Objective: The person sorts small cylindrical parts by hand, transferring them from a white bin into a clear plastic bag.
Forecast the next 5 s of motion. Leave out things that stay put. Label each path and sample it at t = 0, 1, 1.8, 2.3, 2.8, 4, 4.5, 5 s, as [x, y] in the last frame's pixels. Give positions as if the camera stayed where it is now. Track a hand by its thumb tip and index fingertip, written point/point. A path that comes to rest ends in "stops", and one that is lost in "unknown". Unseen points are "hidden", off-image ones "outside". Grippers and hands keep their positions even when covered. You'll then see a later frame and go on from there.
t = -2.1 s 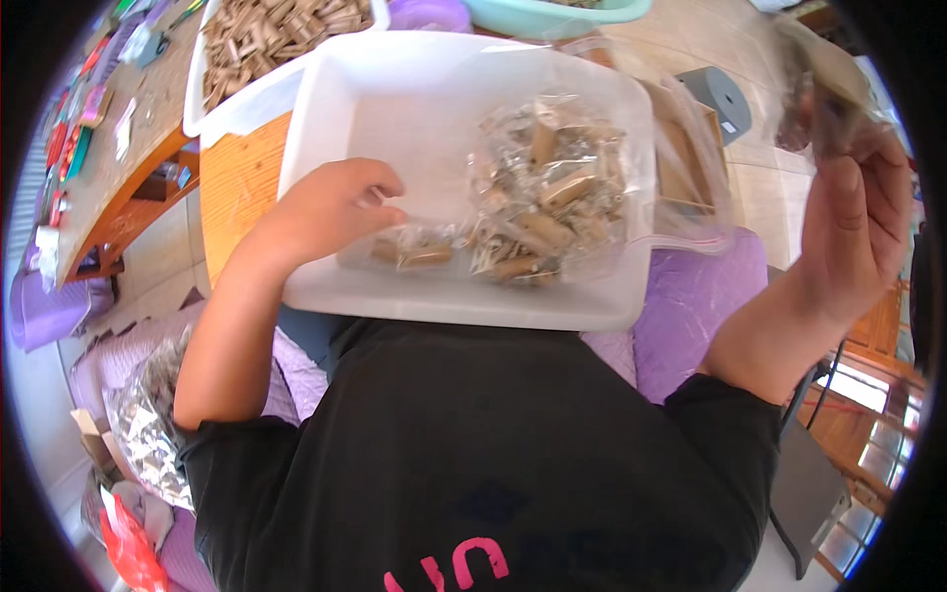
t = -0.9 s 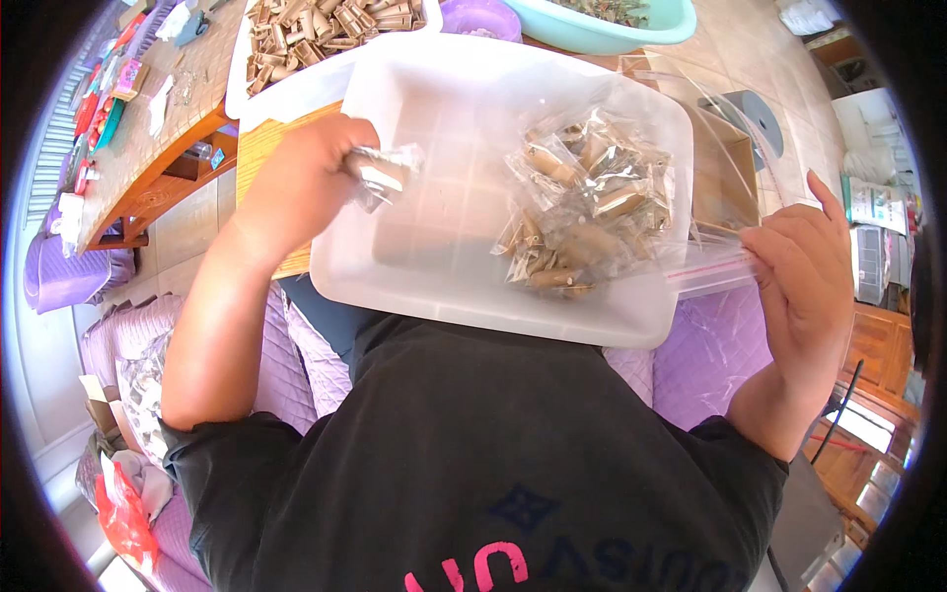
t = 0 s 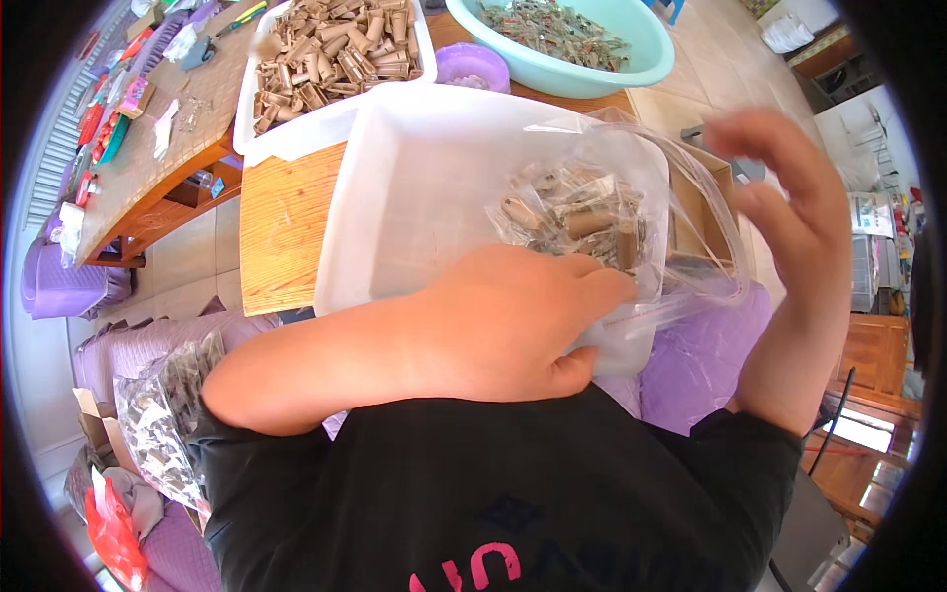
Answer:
large clear plastic bag: [621, 215] [437, 179] [452, 182] [453, 175] [453, 199] [463, 195] [463, 209] [456, 216]
small packet of brown cylindrical parts: hidden [545, 200] [627, 164] [669, 121] [451, 75] hidden hidden hidden
thin adhesive backing strip: hidden hidden [481, 238] [474, 240] [464, 286] [479, 273] [485, 299] [481, 298]
left hand: [579, 344]/[619, 288] [295, 198]/[303, 198] [306, 272]/[316, 233] [309, 268]/[318, 230] [352, 283]/[335, 246] [341, 278]/[330, 248] [369, 292]/[352, 259] [356, 289]/[343, 255]
right hand: [730, 186]/[726, 132] [590, 183]/[582, 165] [647, 160]/[624, 147] [682, 126]/[672, 95] [517, 87]/[464, 11] [531, 240]/[527, 224] [732, 78]/[714, 16] [579, 263]/[562, 234]

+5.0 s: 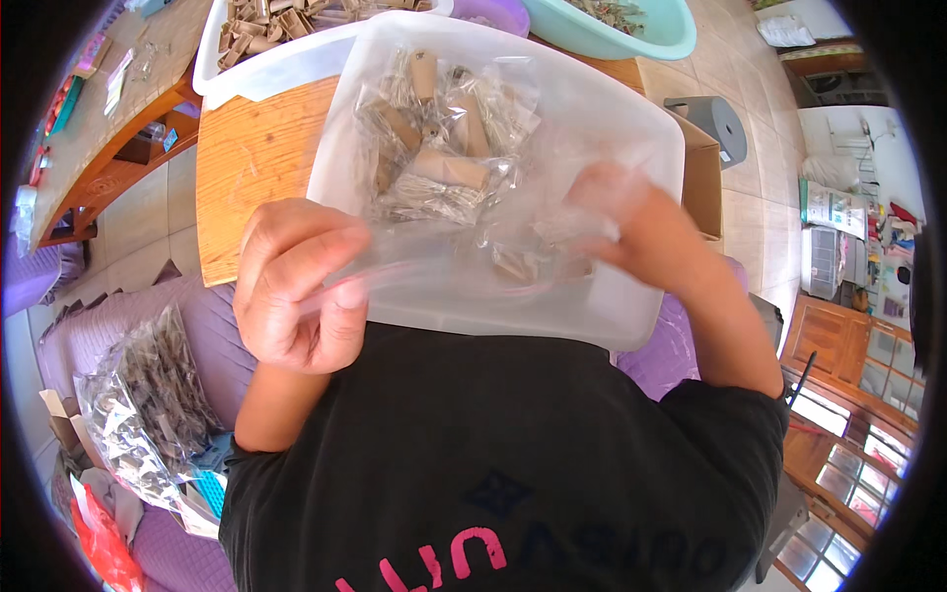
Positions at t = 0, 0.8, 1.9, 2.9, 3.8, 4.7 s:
large clear plastic bag: [481, 178] [486, 172] [482, 170] [465, 166] [473, 164] [472, 178]
small packet of brown cylindrical parts: hidden [643, 194] [622, 277] hidden hidden hidden
small packet of brown cylindrical parts: hidden [487, 246] [487, 246] [487, 246] [511, 251] [527, 40]
thin adhesive backing strip: [536, 288] [524, 284] [521, 287] [516, 285] [527, 287] [516, 291]
left hand: [369, 272]/[352, 230] [342, 276]/[335, 227] [502, 307]/[498, 294] [414, 261]/[423, 234] [422, 260]/[423, 236] [329, 248]/[219, 198]
right hand: [591, 233]/[579, 201] [652, 205]/[637, 154] [620, 296]/[624, 236] [589, 199]/[588, 187] [542, 273]/[515, 231] [557, 61]/outside

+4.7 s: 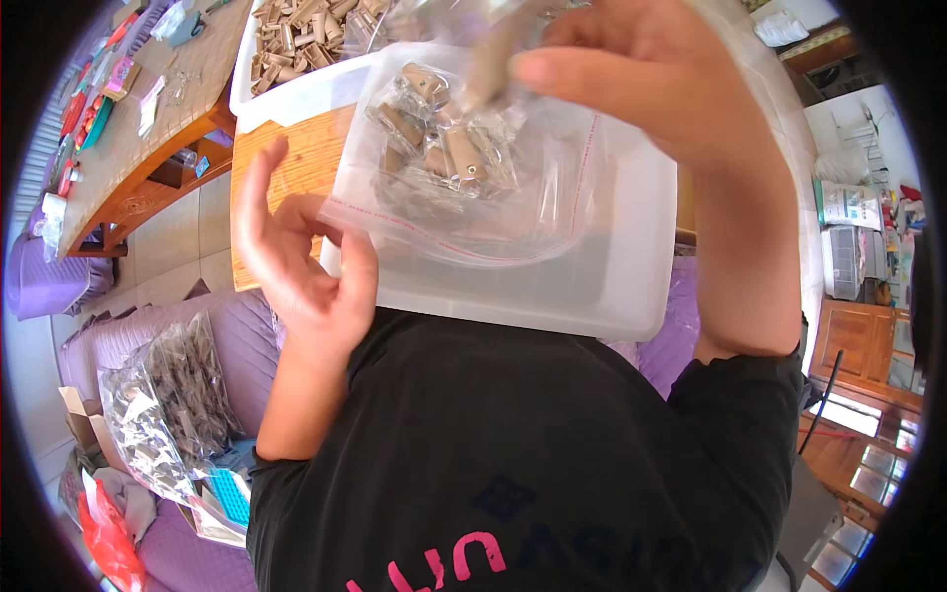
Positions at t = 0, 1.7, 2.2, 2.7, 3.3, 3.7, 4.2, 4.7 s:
large clear plastic bag: [466, 163] [489, 111] [528, 94] [480, 111] [459, 184] [463, 200] [481, 111] [486, 191]
translucent white plastic bin: [503, 200] [779, 275] [836, 316] [739, 314] [735, 310] [720, 312] stops
right hand: [499, 50]/outside [852, 364]/[858, 349] [847, 404]/[841, 414] [686, 360]/[687, 359] [658, 316]/[662, 313] [561, 191]/[567, 183] [639, 87]/[630, 93] [590, 267]/[585, 267]

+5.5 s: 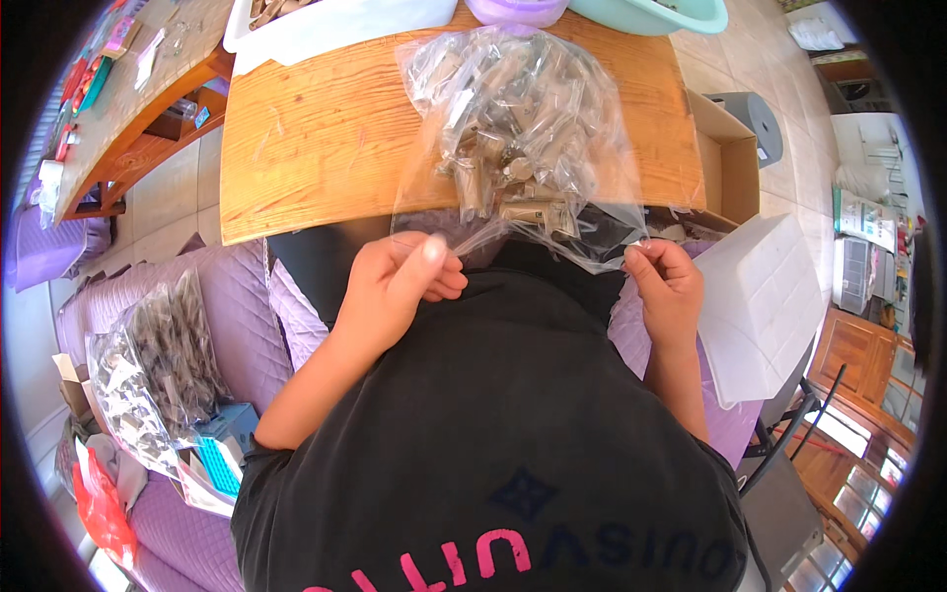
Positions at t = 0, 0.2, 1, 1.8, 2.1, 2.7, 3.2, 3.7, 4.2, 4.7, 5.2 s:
large clear plastic bag: [518, 148] [523, 152] [515, 169] [509, 162] [504, 161] [511, 159] [508, 155] [502, 155] [501, 165] [517, 170] [507, 172]
thin adhesive backing strip: hidden [532, 254] [514, 288] hidden hidden hidden hidden hidden hidden [825, 378] hidden
left hand: [436, 240]/[448, 268] [399, 240]/[411, 271] [405, 267]/[425, 264] [410, 276]/[428, 260] [408, 254]/[402, 236] [491, 282]/[453, 270] [440, 262]/[459, 256] [433, 267]/[447, 249] [425, 239]/[431, 235] [371, 222]/[369, 218] [362, 219]/[366, 212]
right hand: [629, 254]/[631, 251] [656, 237]/[658, 233] [620, 270]/[623, 249] [421, 257]/[429, 253] [454, 236]/[450, 233] [511, 250]/[512, 243] [458, 260]/[459, 246] [462, 257]/[471, 254] [490, 284]/[502, 288] [850, 445]/[850, 434] [775, 397]/[777, 386]

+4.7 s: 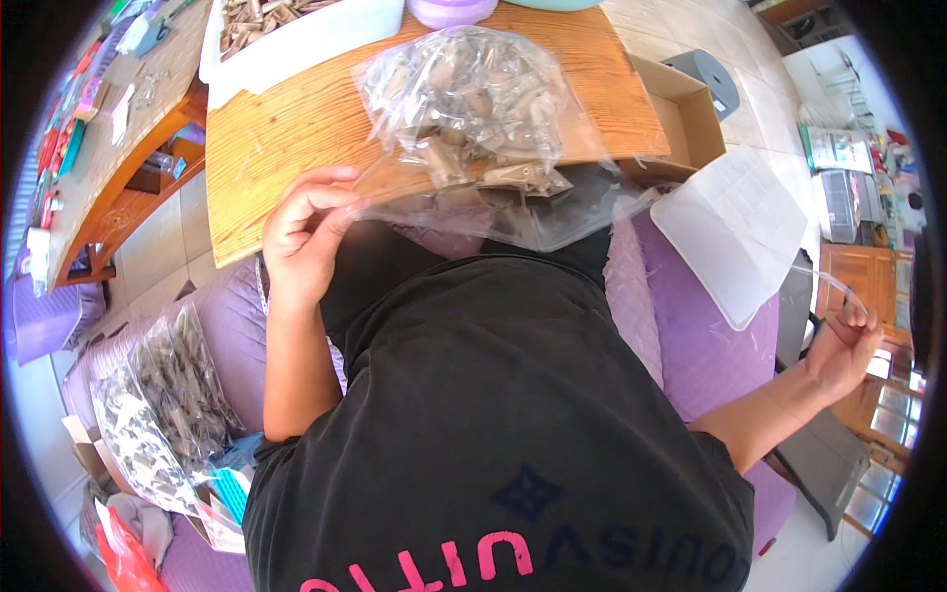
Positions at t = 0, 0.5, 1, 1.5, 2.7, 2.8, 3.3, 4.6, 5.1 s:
large clear plastic bag: [481, 136] [473, 142] [477, 141] [465, 137] [456, 70] [454, 48] [436, 28] [454, 25] [448, 31]
left hand: [356, 208]/[354, 202] [347, 208]/[350, 199] [353, 212]/[352, 202] [349, 209]/[352, 197] [265, 8]/[267, 5] [251, 21]/[256, 15] [258, 20]/[267, 11] [271, 24]/[276, 22] [264, 33]/[270, 29]
right hand: [873, 337]/[870, 326] [785, 316]/[784, 307] [761, 222]/[771, 202] [576, 206]/[574, 196] outside [653, 1]/outside outside outside outside

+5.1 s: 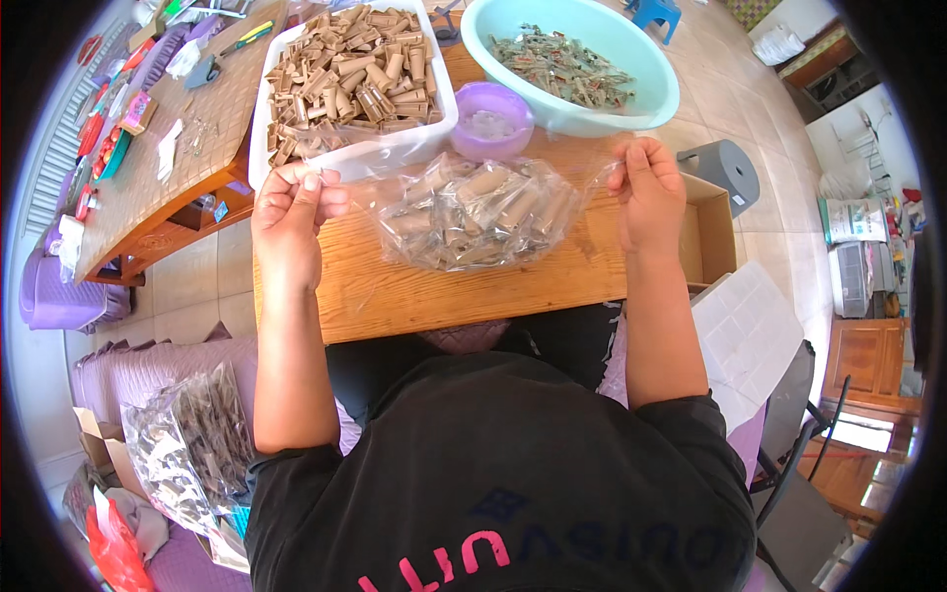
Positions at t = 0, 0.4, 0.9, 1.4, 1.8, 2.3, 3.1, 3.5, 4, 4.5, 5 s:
large clear plastic bag: [473, 204] [470, 203] [457, 211] [473, 197] [469, 235] [476, 277] [475, 281] [486, 284] stops
left hand: [308, 172]/[312, 168] [317, 175]/[326, 167] [261, 197]/[273, 184] [286, 182]/[302, 177] [336, 294]/[337, 286] [358, 371]/[350, 358] [357, 376]/[353, 368] [344, 374]/[342, 364] [339, 364]/[342, 368] [350, 359]/[341, 371] [360, 361]/[346, 372]
right hand: [631, 146]/[626, 144] [638, 153]/[633, 143] [704, 191]/[694, 188] [675, 172]/[670, 170] [649, 265]/[648, 257] [638, 343]/[643, 329] [642, 352]/[641, 345] [636, 352]/[636, 353] [633, 344]/[638, 351] [622, 342]/[638, 355] [611, 341]/[624, 352]

